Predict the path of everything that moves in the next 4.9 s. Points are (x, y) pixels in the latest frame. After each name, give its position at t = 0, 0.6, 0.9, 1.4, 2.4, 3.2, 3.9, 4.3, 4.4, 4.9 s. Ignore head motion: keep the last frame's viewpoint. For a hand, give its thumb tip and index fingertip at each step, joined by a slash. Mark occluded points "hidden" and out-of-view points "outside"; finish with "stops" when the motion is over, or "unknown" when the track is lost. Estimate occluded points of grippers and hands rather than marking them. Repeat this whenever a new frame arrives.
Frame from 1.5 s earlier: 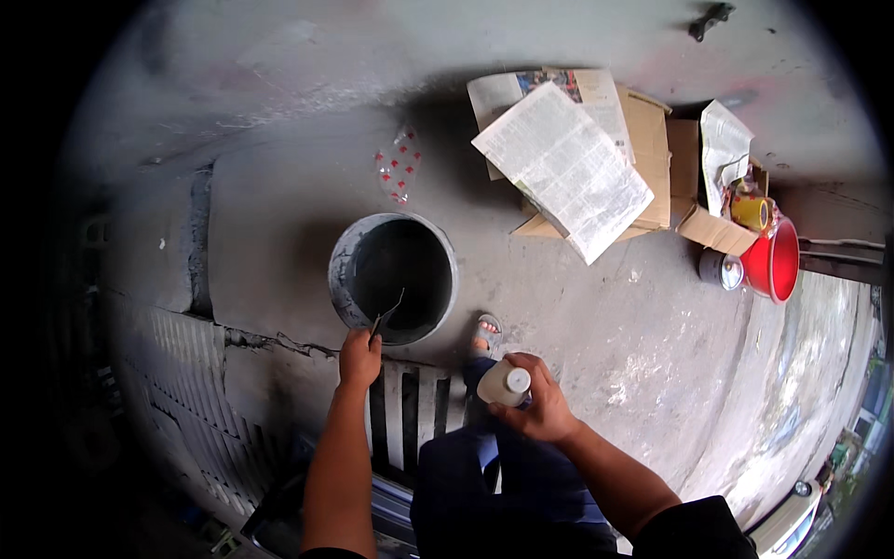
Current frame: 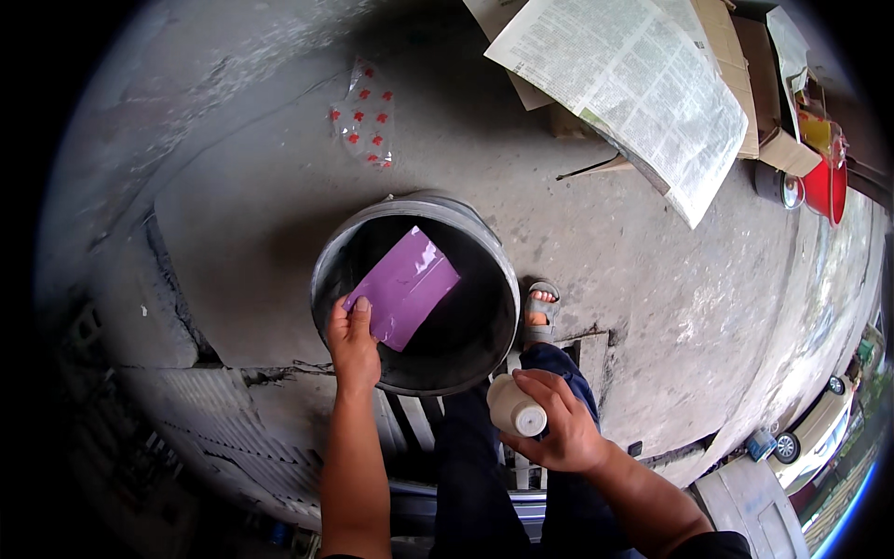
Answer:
translucent plastic water bottle: (514, 407) (503, 413) (499, 408) (495, 409) (471, 430) (503, 403) (524, 509) (574, 532) (587, 538) (666, 538)
sandpaper sheet, dark gray with purple back: (402, 288) (444, 300) (444, 300) (444, 300) (444, 300) hidden hidden hidden hidden hidden
purple sandpaper sheet: hidden hidden hidden (376, 286) (414, 343) (452, 337) (415, 463) (475, 512) (495, 525) outside
left hand: (358, 300)/(364, 292) (388, 296)/(377, 285) (382, 264)/(372, 265) (355, 308)/(365, 308) (385, 375)/(392, 349) (425, 345)/(422, 334) (401, 471)/(396, 459) (520, 529)/(472, 522) (583, 535)/(524, 538) (693, 508)/(649, 530)
right hand: (507, 434)/(521, 376) (496, 442)/(505, 385) (499, 436)/(502, 382) (488, 436)/(497, 380) (475, 452)/(442, 413) (504, 437)/(485, 366) (549, 531)/(472, 471) (596, 537)/(524, 519) (607, 541)/(541, 528) (689, 551)/outside

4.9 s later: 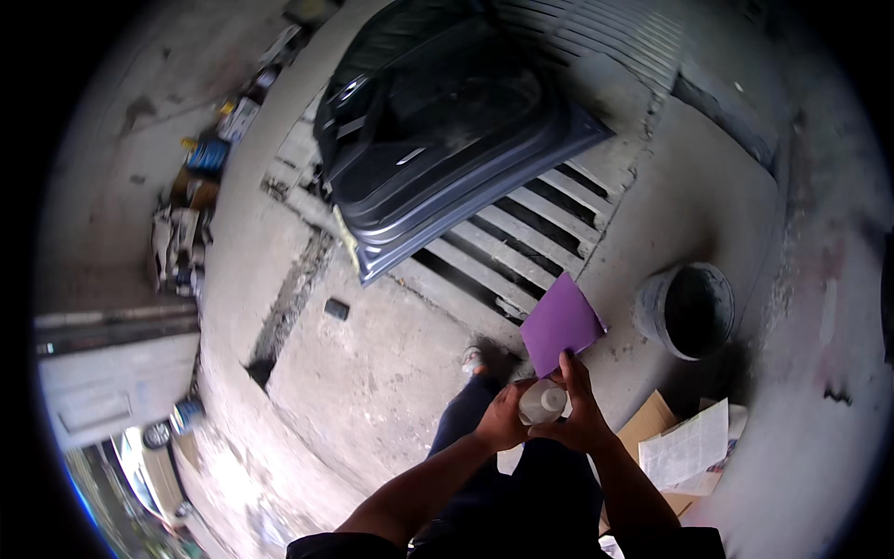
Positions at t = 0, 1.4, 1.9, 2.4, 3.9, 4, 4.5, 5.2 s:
translucent plastic water bottle: (542, 402) (192, 415) (174, 346) (220, 288) (300, 242) (306, 246) (304, 243) (301, 239)
purple sandpaper sheet: (562, 324) (197, 395) (190, 339) (271, 293) (361, 266) (362, 253) (363, 264) (362, 237)
left hand: (542, 427)/(532, 381) (190, 424)/(196, 406) (169, 352)/(183, 338) (221, 277)/(231, 290) (308, 238)/(311, 245) (312, 240)/(314, 247) (310, 236)/(316, 242) (305, 232)/(313, 238)
right hand: (529, 430)/(563, 357) (191, 390)/(196, 380) (188, 342)/(192, 334) (267, 293)/(283, 278) (352, 259)/(364, 253) (351, 246)/(363, 237) (352, 261)/(364, 251) (348, 239)/(357, 222)

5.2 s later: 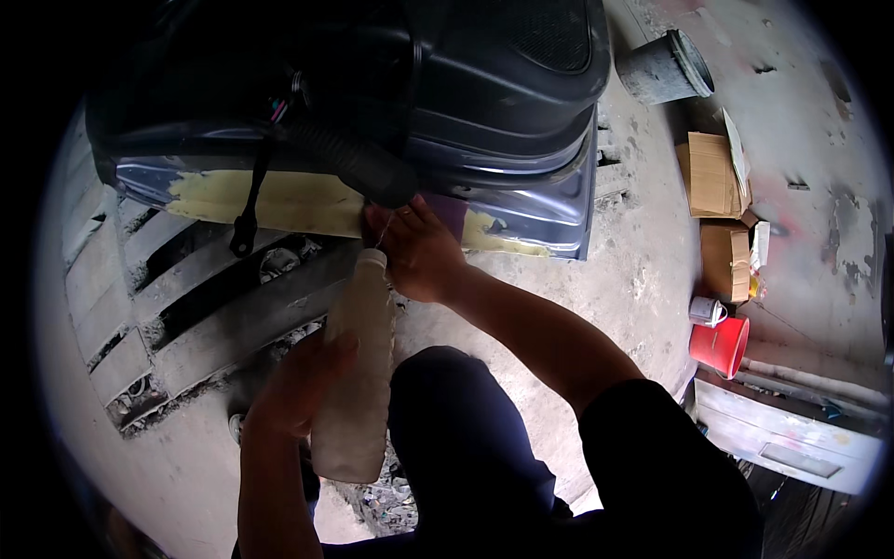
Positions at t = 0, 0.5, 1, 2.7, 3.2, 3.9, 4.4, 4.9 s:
translucent plastic water bottle: (355, 375) (336, 383) (312, 398) (293, 398) (293, 394) (320, 375) (317, 373) (307, 377)
purple sandpaper sheet: (423, 221) (388, 209) (401, 217) (357, 208) (444, 225) (375, 217) (355, 209) (401, 218)
left hand: (351, 339)/(364, 336) (323, 352)/(340, 347) (298, 365)/(318, 358) (287, 372)/(306, 353) (279, 370)/(293, 363) (312, 347)/(324, 339) (309, 351)/(321, 341) (295, 346)/(311, 341)
right hand: (386, 265)/(378, 211) (354, 259)/(350, 207) (373, 258)/(360, 212) (332, 250)/(320, 205) (400, 261)/(397, 218) (326, 252)/(328, 205) (322, 252)/(316, 204) (375, 260)/(364, 216)

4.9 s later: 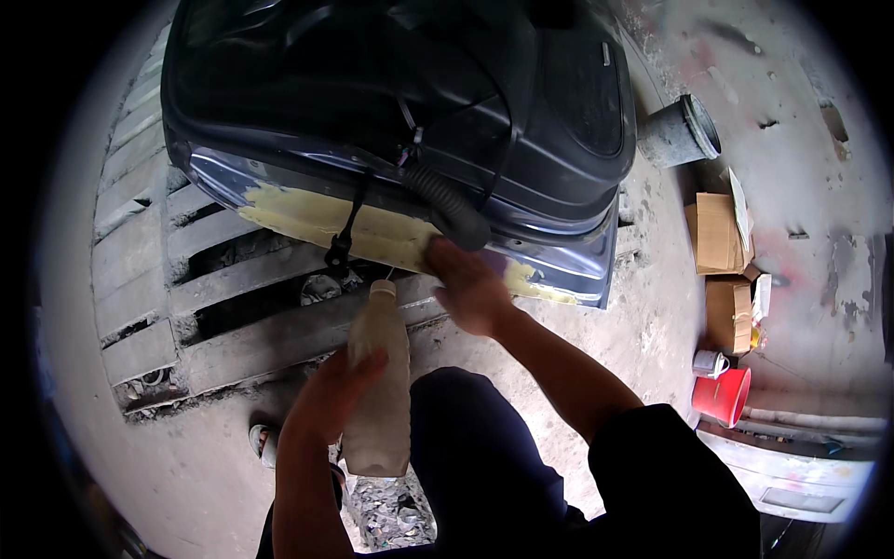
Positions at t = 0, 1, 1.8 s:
translucent plastic water bottle: (377, 383) (310, 378) (305, 379)
purple sandpaper sheet: (465, 261) (386, 231) (342, 222)
left hand: (379, 351)/(380, 354) (301, 353)/(309, 346) (292, 356)/(304, 348)
right hand: (438, 294)/(433, 255) (350, 266)/(348, 224) (312, 257)/(318, 213)

